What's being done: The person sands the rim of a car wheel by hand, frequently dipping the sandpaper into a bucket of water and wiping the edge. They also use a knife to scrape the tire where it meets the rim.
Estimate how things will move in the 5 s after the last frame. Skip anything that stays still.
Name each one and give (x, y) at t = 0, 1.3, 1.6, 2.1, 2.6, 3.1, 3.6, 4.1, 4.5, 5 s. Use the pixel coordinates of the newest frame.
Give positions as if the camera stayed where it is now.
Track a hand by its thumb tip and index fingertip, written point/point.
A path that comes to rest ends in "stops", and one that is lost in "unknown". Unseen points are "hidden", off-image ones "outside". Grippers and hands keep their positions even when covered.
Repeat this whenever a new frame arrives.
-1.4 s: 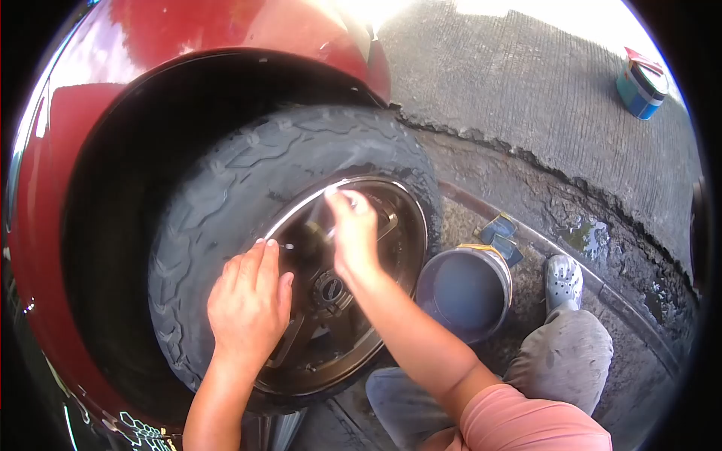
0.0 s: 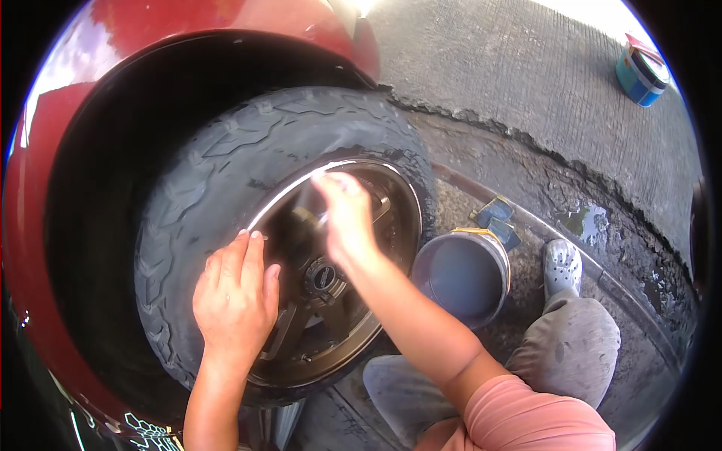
black sandpaper with yellow backing: (309, 201) (337, 190) (392, 186) (435, 163) (438, 152) (333, 204) (271, 238) (250, 269) (257, 251) (268, 239)
left hand: (268, 268)/(256, 234) (274, 283)/(260, 245) (309, 265)/(287, 213) (446, 236)/(437, 206) (442, 258)/(444, 268) (290, 259)/(281, 207) (252, 305)/(239, 267) (236, 296)/(234, 289) (228, 289)/(227, 285) (225, 291)/(223, 287)
right hand: (316, 174)/(312, 182) (347, 162)/(345, 167) (407, 157)/(401, 161) (457, 130)/(452, 128) (459, 120)/(453, 118) (344, 170)/(340, 172) (274, 202)/(272, 209) (245, 239)/(248, 246) (254, 222)/(255, 230) (266, 207)/(267, 215)

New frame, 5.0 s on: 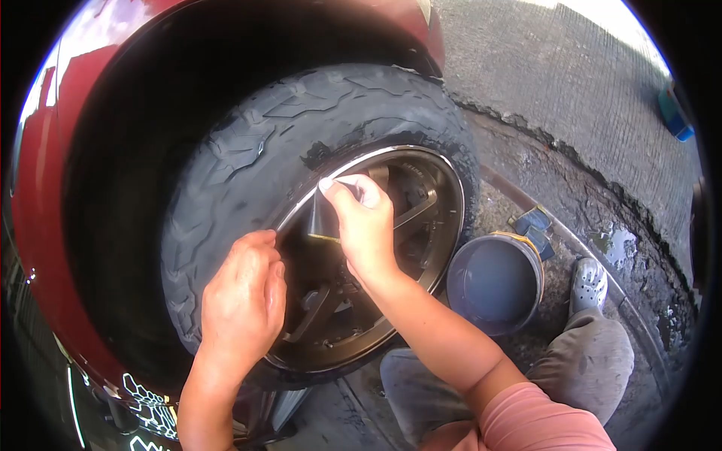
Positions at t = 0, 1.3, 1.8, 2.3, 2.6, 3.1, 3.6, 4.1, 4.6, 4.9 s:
black sandpaper with yellow backing: (323, 215) (318, 216) (363, 182) (344, 198) (357, 188) (343, 196) (357, 188) (397, 179) (451, 173) (452, 174)
left hand: (271, 265)/(272, 261) (286, 265)/(288, 254) (285, 262)/(284, 252) (288, 262)/(287, 251) (292, 265)/(289, 251) (297, 274)/(296, 255) (299, 273)/(297, 251) (303, 283)/(302, 251) (353, 246)/(336, 189) (391, 215)/(380, 163)
right hand: (326, 181)/(324, 190) (326, 180)/(323, 189) (376, 153)/(370, 162) (352, 166)/(350, 173) (368, 157)/(363, 161) (353, 165)/(350, 172) (376, 153)/(369, 162) (413, 152)/(407, 159) (470, 147)/(465, 147) (471, 146)/(467, 146)

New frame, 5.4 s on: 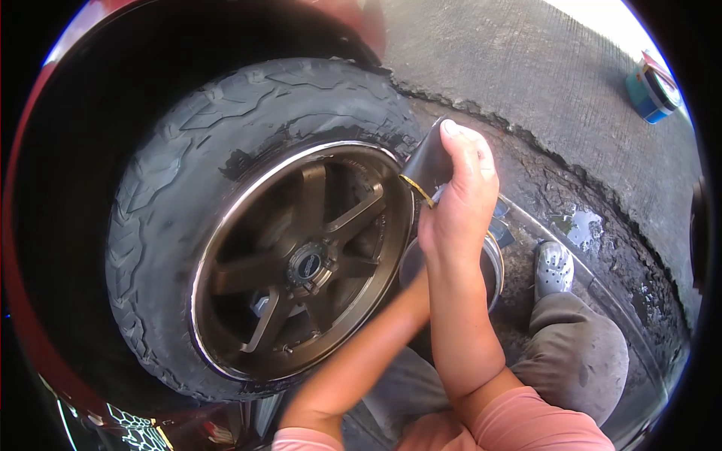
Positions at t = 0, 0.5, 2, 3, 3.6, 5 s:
black sandpaper with yellow backing: (428, 163) (449, 158) hidden (439, 270) (420, 249) (325, 166)
left hand: (466, 229)/(459, 214) (427, 245)/(425, 245) (253, 315)/(236, 266) (433, 291)/(424, 275) (422, 267)/(404, 253) (447, 285)/(440, 278)
right hand: (449, 127)/(445, 122) (471, 129)/(468, 122) (278, 242)/(270, 177) (432, 266)/(435, 270) (414, 259)/(412, 255) (318, 144)/(314, 156)

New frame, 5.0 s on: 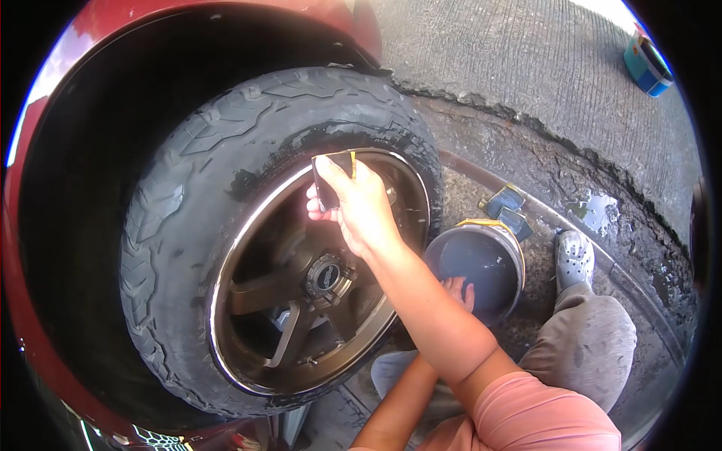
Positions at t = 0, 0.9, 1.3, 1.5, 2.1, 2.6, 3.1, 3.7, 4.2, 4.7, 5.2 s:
black sandpaper with yellow backing: (333, 178) (328, 187) (313, 196) (335, 182) (307, 200) (343, 175) (281, 220) (267, 237) (267, 236) (263, 241) (268, 233)
right hand: (323, 156)/(321, 168) (316, 160)/(315, 166) (312, 164)/(309, 173) (327, 156)/(321, 166) (298, 175)/(296, 183) (333, 151)/(329, 161) (267, 196)/(272, 201) (247, 215)/(255, 221) (249, 217)/(251, 229) (242, 232)/(248, 234) (241, 230)/(251, 232)

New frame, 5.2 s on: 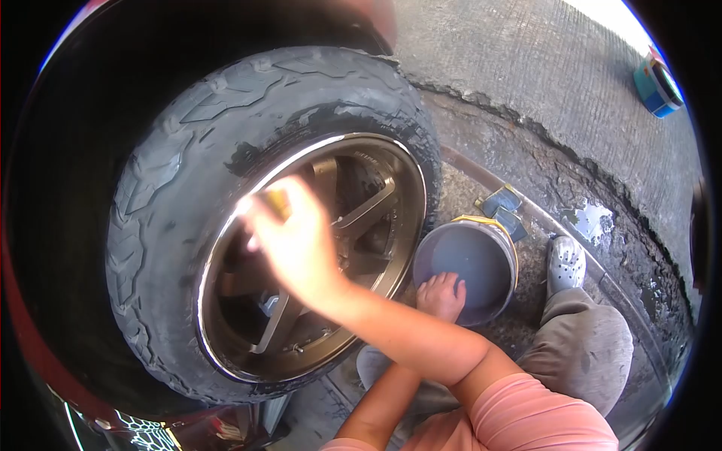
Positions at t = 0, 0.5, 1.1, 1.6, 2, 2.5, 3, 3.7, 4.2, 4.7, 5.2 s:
black sandpaper with yellow backing: (266, 212) (322, 167) (343, 193) (278, 222) (333, 200) (454, 160) (422, 171) (376, 178) (405, 160) (449, 258) (459, 255)
left hand: (461, 283)/(454, 277) (459, 282)/(453, 277) (459, 282)/(452, 277) (459, 283)/(453, 279) (468, 292)/(461, 289) (369, 216)/(363, 216) (313, 233)/(303, 168) (283, 291)/(248, 234) (333, 225)/(321, 163) (476, 296)/(473, 293) (451, 266)/(445, 258)
right hand: (238, 207)/(248, 210) (309, 143)/(310, 153) (330, 191)/(351, 154) (290, 231)/(293, 156) (269, 296)/(231, 233) (443, 146)/(467, 87) (417, 150)/(434, 91) (364, 165)/(371, 132) (396, 156)/(397, 126) (458, 267)/(454, 263) (456, 250)/(454, 252)

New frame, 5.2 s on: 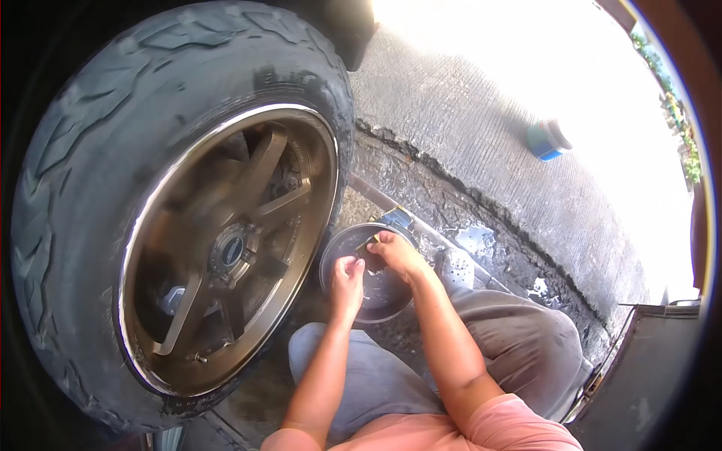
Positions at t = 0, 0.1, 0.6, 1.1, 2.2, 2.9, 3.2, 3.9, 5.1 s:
black sandpaper with yellow backing: (370, 250) (370, 244) (371, 233) (358, 243) (356, 258) (341, 160) (333, 162) (329, 151) (331, 154)
left hand: (361, 263)/(353, 258) (361, 257)/(356, 255) (362, 243)/(359, 238) (333, 243)/(335, 238) (337, 257)/(340, 269) (359, 304)/(350, 299) (377, 285)/(368, 278) stops
right hand: (368, 246)/(365, 248) (366, 243)/(363, 244) (373, 231)/(380, 232) (388, 243)/(378, 231) (356, 260)/(352, 259) (349, 145)/(334, 149) (343, 150)/(330, 150) (340, 141)/(331, 146) (344, 143)/(327, 151)

